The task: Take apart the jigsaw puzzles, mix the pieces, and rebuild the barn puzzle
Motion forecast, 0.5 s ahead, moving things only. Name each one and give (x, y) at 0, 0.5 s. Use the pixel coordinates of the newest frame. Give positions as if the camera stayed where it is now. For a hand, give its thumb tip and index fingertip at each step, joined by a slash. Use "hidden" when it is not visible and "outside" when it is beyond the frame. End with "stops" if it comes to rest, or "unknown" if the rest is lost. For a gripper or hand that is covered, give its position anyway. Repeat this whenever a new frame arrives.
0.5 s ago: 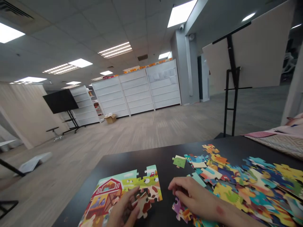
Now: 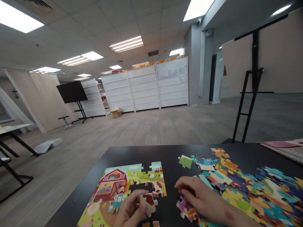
left hand: (144, 200)/(146, 196) (147, 206)/(145, 189)

